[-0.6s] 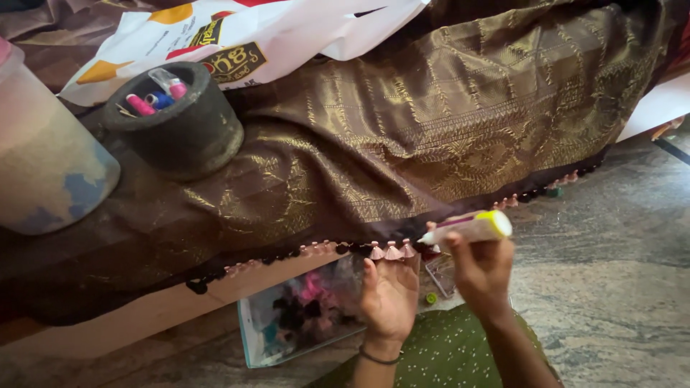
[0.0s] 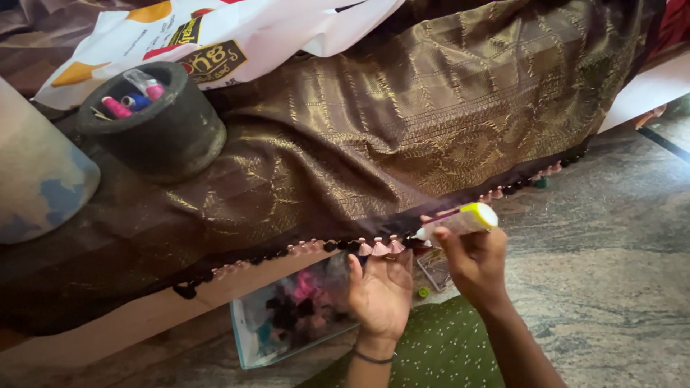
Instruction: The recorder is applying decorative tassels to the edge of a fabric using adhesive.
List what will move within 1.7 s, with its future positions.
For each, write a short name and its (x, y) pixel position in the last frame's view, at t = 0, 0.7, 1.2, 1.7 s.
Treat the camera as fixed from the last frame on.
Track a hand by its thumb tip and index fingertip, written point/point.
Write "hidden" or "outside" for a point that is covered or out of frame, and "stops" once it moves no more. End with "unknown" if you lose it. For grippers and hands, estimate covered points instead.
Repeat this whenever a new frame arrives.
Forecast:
white glue bottle with yellow base: (460, 221) (471, 216) (469, 219) (443, 227)
left hand: (347, 257)/(388, 237) (341, 256)/(381, 236) (336, 252)/(375, 235) (334, 255)/(372, 239)
right hand: (438, 229)/(436, 220) (449, 223)/(447, 214) (447, 224)/(449, 217) (419, 235)/(420, 220)

